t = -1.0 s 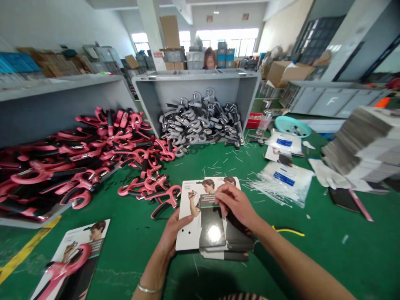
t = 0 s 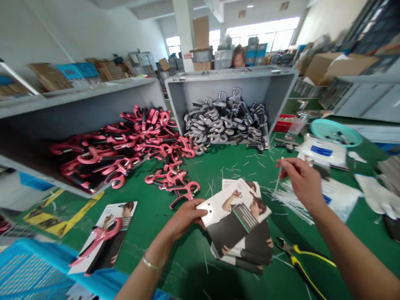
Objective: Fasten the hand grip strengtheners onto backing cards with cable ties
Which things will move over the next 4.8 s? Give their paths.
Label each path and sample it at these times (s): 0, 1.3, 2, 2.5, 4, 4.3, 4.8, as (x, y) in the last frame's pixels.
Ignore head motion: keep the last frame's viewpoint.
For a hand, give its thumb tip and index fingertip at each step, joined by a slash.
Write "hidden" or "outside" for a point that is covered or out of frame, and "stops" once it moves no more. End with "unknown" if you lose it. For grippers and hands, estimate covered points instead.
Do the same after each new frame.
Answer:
printed backing card: (233, 213) (220, 222) (220, 217) (220, 213) (225, 213) stops
white cable tie: (279, 173) (226, 199) (222, 201) (218, 203) (215, 196) (213, 196) (212, 198)
left hand: (210, 212)/(213, 209) (198, 196)/(208, 199) (207, 201)/(210, 201) (205, 199)/(210, 195) (214, 203)/(214, 198) (213, 202)/(213, 197) (208, 198)/(209, 191)
right hand: (280, 162)/(277, 164) (229, 199)/(222, 195) (235, 200)/(226, 196) (230, 210)/(221, 207) (220, 193)/(214, 194) (219, 198)/(214, 196) (214, 198)/(215, 200)

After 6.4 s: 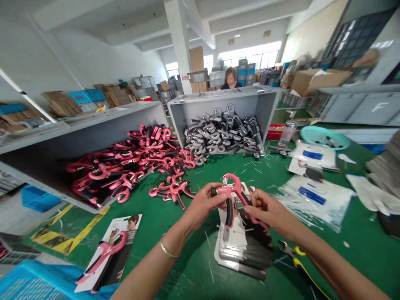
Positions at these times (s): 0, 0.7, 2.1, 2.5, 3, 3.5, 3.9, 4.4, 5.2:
printed backing card: (239, 221) (240, 221) (238, 222) (236, 209) (237, 216) stops
pink hand grip strengthener: (234, 195) (237, 211) (238, 211) (237, 204) (236, 209) stops
left hand: (227, 195)/(227, 190) (235, 199)/(238, 199) (239, 206)/(241, 209) (249, 224)/(253, 224) (236, 234)/(229, 224) (224, 227)/(228, 228) (230, 227)/(231, 226) (231, 226)/(232, 226) (231, 230)/(232, 230)
right hand: (244, 205)/(254, 207) (244, 216)/(241, 217) (241, 209)/(240, 213) (243, 205)/(239, 202) (243, 229)/(241, 230) (236, 229)/(234, 232) (240, 226)/(242, 231) (238, 227)/(240, 230) (235, 228)/(237, 230)

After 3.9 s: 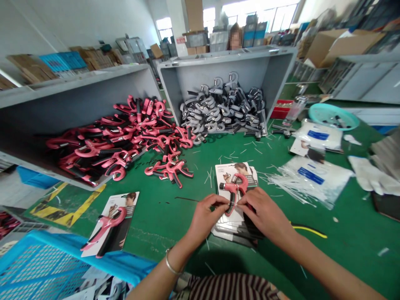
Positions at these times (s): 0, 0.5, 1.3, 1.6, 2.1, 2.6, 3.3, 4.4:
printed backing card: (233, 196) (233, 194) (233, 195) (236, 193) (238, 193) (234, 191) (240, 189) (220, 165)
pink hand grip strengthener: (236, 189) (235, 189) (236, 187) (234, 186) (239, 189) (237, 192) (242, 196) (222, 165)
yellow-handled cutting pliers: (300, 228) (300, 228) (300, 228) (300, 228) (291, 231) (288, 230) (266, 224) (244, 211)
white cable tie: (233, 205) (231, 203) (229, 205) (225, 200) hidden hidden hidden hidden
left hand: (227, 206)/(228, 205) (229, 205)/(229, 204) (228, 208)/(230, 209) (222, 207)/(223, 201) (230, 201)/(221, 189) (227, 197)/(219, 186) (232, 205)/(225, 189) (221, 185)/(212, 175)
right hand: (237, 205)/(239, 209) (236, 205)/(237, 208) (233, 206)/(234, 208) (233, 205)/(232, 210) (294, 247)/(292, 221) (297, 251)/(275, 238) (277, 237)/(262, 236) (246, 221)/(242, 202)

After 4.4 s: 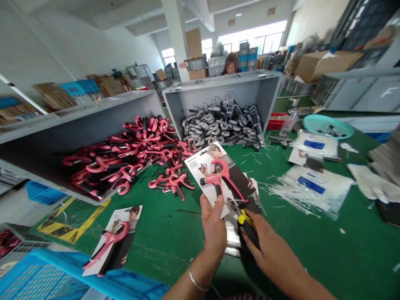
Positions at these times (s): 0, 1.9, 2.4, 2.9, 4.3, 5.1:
printed backing card: (219, 178) hidden hidden hidden (110, 233) (110, 233)
printed backing card: (241, 212) (241, 212) (241, 212) (240, 206) (236, 204) (213, 212)
pink hand grip strengthener: (220, 178) hidden hidden hidden hidden (109, 232)
yellow-handled cutting pliers: (244, 222) hidden hidden (289, 244) stops
white cable tie: hidden hidden hidden (305, 203) (250, 204) (226, 193)

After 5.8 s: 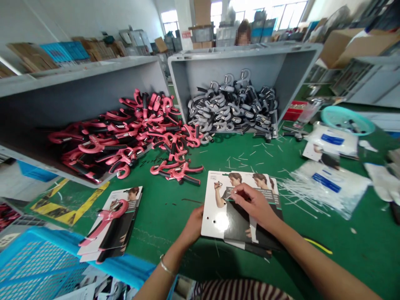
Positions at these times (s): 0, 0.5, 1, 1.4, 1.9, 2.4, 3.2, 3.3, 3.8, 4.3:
printed backing card: (227, 206) (227, 205) (226, 203) (227, 203) (239, 203) (249, 206) (244, 204) (244, 204) (246, 213) (233, 213)
white cable tie: hidden hidden hidden hidden (303, 210) (307, 214) (257, 227) (256, 223) (279, 180) (241, 185)
left hand: (217, 217)/(218, 211) (221, 206)/(221, 205) (215, 199)/(214, 193) (217, 205)/(215, 193) (225, 193)/(221, 186) (235, 202)/(240, 198) (258, 222)/(260, 225) (245, 216)/(243, 209) (218, 201)/(217, 201) (208, 189)/(213, 192)
right hand: (234, 195)/(233, 197) (230, 197)/(227, 197) (226, 203)/(225, 202) (244, 195)/(241, 196) (312, 215)/(310, 217) (315, 219)/(315, 222) (262, 214)/(263, 218) (265, 209)/(264, 215) (269, 187)/(268, 189) (236, 184)/(233, 183)

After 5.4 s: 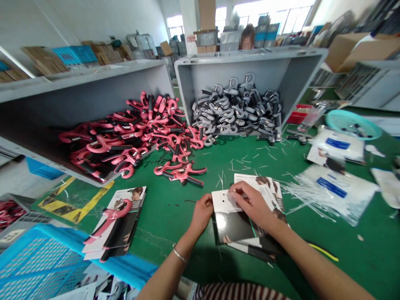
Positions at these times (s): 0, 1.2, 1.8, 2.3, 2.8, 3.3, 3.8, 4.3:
printed backing card: (236, 215) (238, 216) (246, 196) (255, 205) (260, 208) (267, 212) (257, 202) (257, 203)
pink hand grip strengthener: (186, 174) (186, 174) (186, 174) (186, 174) (258, 196) (246, 180) (245, 197) (247, 198)
white cable tie: hidden hidden (251, 179) (254, 188) hidden hidden hidden hidden
white cable tie: (234, 192) (222, 198) (240, 213) (247, 216) hidden hidden hidden hidden
left hand: (220, 205)/(218, 204) (212, 196)/(216, 193) (230, 207)/(225, 204) (203, 174)/(201, 179) (274, 230)/(275, 221) (240, 178)/(245, 175) (245, 195)/(248, 191) (257, 190)/(259, 192)
right hand: (234, 195)/(231, 195) (226, 202)/(226, 202) (268, 184)/(262, 182) (265, 195)/(260, 194) (269, 207)/(264, 218) (263, 172)/(259, 189) (262, 195)/(258, 185) (258, 199)/(255, 201)

